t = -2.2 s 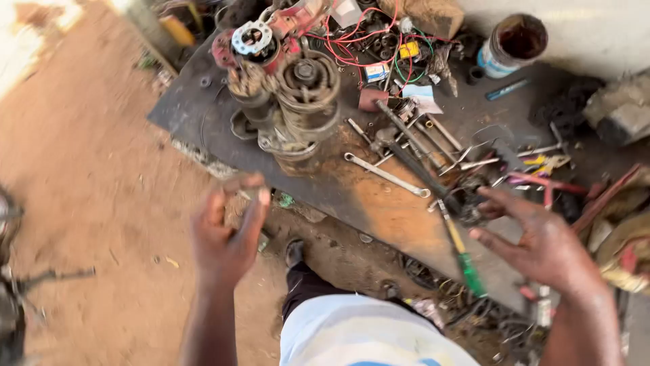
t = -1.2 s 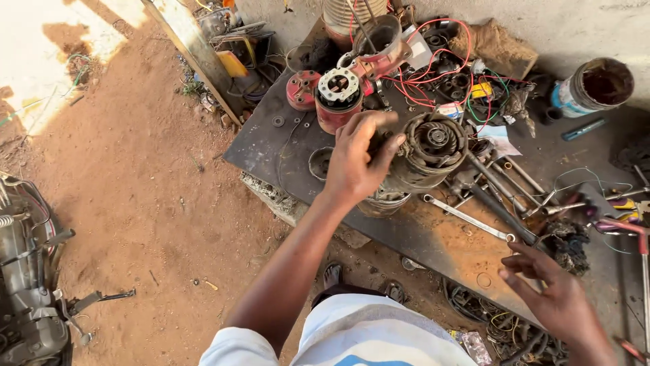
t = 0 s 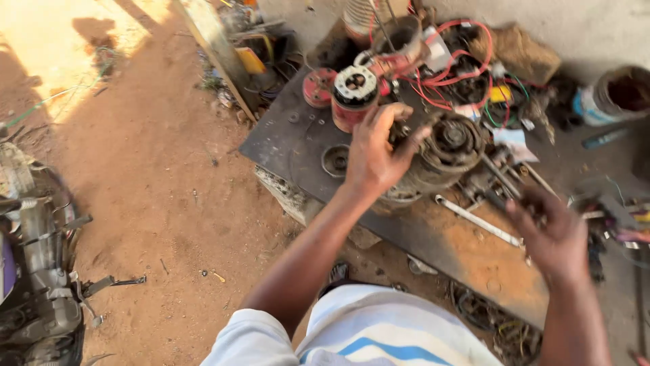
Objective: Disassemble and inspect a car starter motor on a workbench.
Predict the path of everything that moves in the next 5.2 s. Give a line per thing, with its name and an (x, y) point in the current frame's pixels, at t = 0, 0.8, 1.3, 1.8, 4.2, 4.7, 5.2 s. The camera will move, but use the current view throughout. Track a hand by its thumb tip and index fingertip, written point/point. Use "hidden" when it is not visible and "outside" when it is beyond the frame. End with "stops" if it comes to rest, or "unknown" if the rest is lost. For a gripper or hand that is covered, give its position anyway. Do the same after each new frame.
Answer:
green-handled screwdriver: (550, 295) (550, 295) (579, 278) (444, 172) hidden hidden hidden
left hand: (426, 132)/(406, 112) (329, 143)/(325, 139) (351, 158)/(343, 146) (402, 97)/(407, 118) (319, 152)/(315, 163) (317, 153)/(312, 153) (332, 149)/(323, 154)
right hand: (508, 206)/(524, 192) (565, 255)/(579, 261) (590, 314)/(600, 306) (482, 240)/(486, 207) unknown

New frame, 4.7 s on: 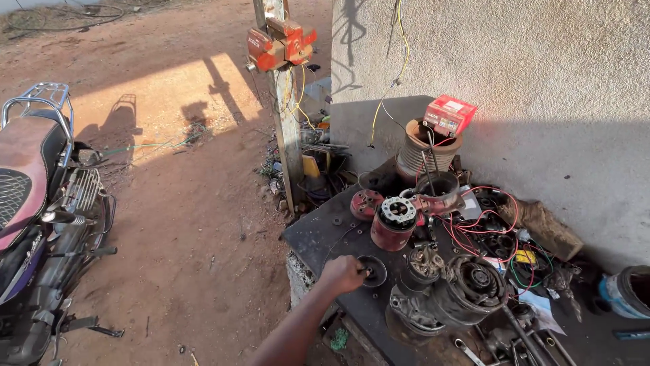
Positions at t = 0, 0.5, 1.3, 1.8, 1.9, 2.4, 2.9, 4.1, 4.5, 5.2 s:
grey starter motor with solenoid: (447, 295) (447, 295) (464, 303) (450, 297) (452, 298) (487, 328) (491, 326) outside (437, 350) (385, 356)
hammer with dark metal handle: (528, 351) (528, 351) (528, 351) (528, 351) (534, 358) outside outside outside outside outside
hollow steel cylinder: (409, 330) (409, 330) (409, 330) (409, 330) (409, 330) (409, 330) (409, 330) (409, 330) (409, 330) (436, 358)
left hand: (367, 277)/(361, 275) (385, 277)/(373, 280) (457, 293)/(451, 268) (438, 268)/(427, 261) (447, 273)/(430, 246) (496, 365)/(515, 289) (500, 364)/(525, 298) outside outside/(416, 300) outside/(341, 319)

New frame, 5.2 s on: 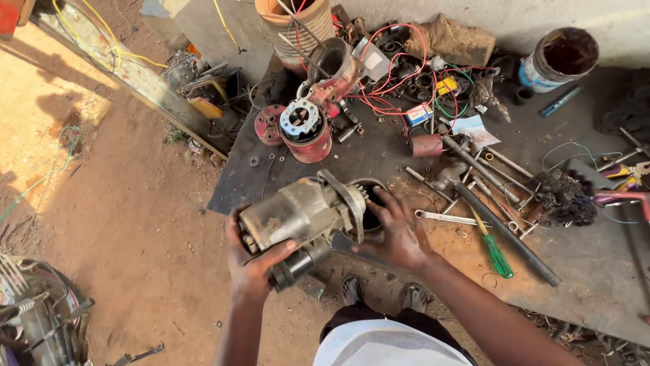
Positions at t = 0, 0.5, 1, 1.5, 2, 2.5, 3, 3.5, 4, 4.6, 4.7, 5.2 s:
grey starter motor with solenoid: (303, 224) (333, 250) (369, 215) (371, 203) (378, 185) (386, 189) (388, 185) (390, 194) (393, 189) (381, 191) (381, 192) (389, 183)
hammer with dark metal handle: (500, 226) (500, 226) (497, 221) (501, 200) (374, 256) (377, 226) (336, 249) (344, 267) (505, 227) (507, 227) (513, 258) (513, 258)
hollow steel cylinder: (371, 203) (411, 164) (389, 123) stops
left hand: (292, 248)/(253, 208) (310, 257)/(296, 234) (336, 219)/(332, 223) (338, 217)/(303, 197) (354, 205)/(332, 168) (359, 205)/(342, 164) (367, 209)/(347, 165) (364, 212)/(351, 172) (374, 211)/(353, 170) (364, 230)/(367, 235) (365, 230)/(367, 235) (368, 225)/(369, 230)
right hand: (361, 254)/(373, 196) (414, 191)/(431, 169) (520, 255)/(535, 240) (519, 230)/(520, 245) (410, 265)/(413, 253) (419, 225)/(436, 233) (373, 254)/(396, 253) (367, 271)/(384, 260) (508, 240)/(536, 258) (493, 225)/(508, 217) (444, 224)/(457, 206) (375, 243)/(375, 209)

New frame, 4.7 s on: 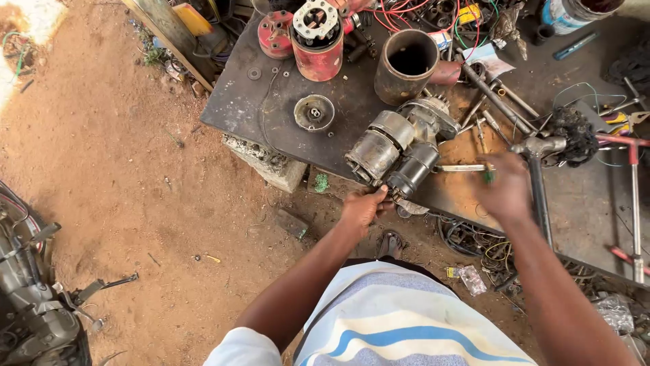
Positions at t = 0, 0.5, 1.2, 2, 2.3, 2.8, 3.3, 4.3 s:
grey starter motor with solenoid: (401, 147) (409, 138) (412, 147) (412, 144) (409, 143) (411, 140) (408, 152) (421, 169)
green-handled screwdriver: (485, 160) (485, 160) (529, 167) (397, 181) (386, 184) (391, 176) (418, 200) hidden
left hand: (387, 188)/(388, 194) (390, 183)/(386, 190) (381, 173)/(396, 190) (387, 176)/(399, 198) (385, 175)/(398, 196) (386, 174)/(395, 191) (384, 181)/(376, 188) (406, 194)/(373, 144)
right hand: (469, 177)/(481, 158) (399, 200)/(400, 165) (558, 150)/(572, 141) (408, 161)/(423, 149) (396, 161)/(412, 150) (389, 162)/(409, 151) (469, 172)/(457, 173) (453, 162)/(423, 125)

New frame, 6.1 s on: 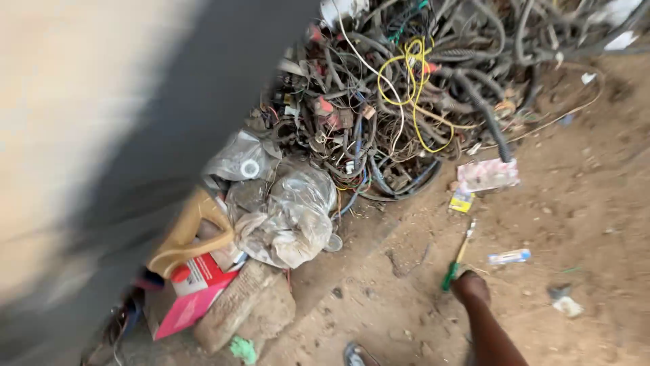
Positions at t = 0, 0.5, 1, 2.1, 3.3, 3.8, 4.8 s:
green-handled screwdriver: (457, 261) (502, 252) hidden hidden hidden hidden hidden
round motor body with armature and yellow insulation: hidden hidden (80, 348) outside outside outside outside
right hand: (454, 281)/(465, 284) (454, 282)/(453, 274) unknown

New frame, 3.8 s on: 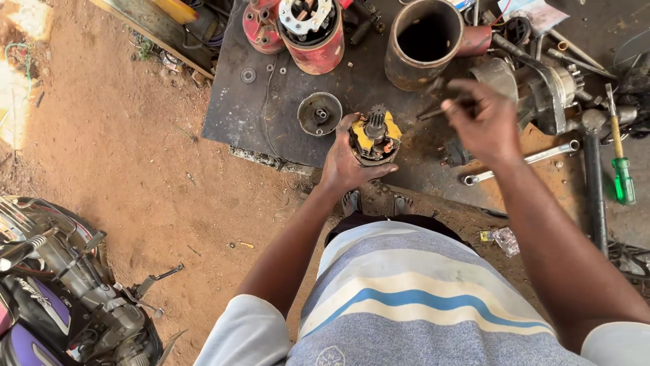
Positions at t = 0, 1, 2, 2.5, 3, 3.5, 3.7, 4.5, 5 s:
round motor body with armature and yellow insulation: (375, 138) (383, 138) (380, 152) (382, 155) (374, 152) (368, 162) (367, 166) (371, 141) (371, 141)
small grey lever piece: (439, 110) (431, 93) stops
left hand: (395, 169)/(355, 114) (395, 173)/(359, 112) (372, 192)/(369, 136) (369, 201)/(365, 146) (367, 198)/(363, 142) (374, 200)/(367, 144) (369, 188)/(351, 127) (303, 124)/(306, 125) (341, 92)/(344, 86)
right hand: (447, 104)/(451, 87) (395, 157)/(400, 118) (379, 198)/(385, 137) (377, 206)/(374, 149) (377, 206)/(373, 144) (372, 195)/(379, 142) (389, 194)/(386, 137) (574, 170)/(596, 155) (568, 182)/(589, 165)

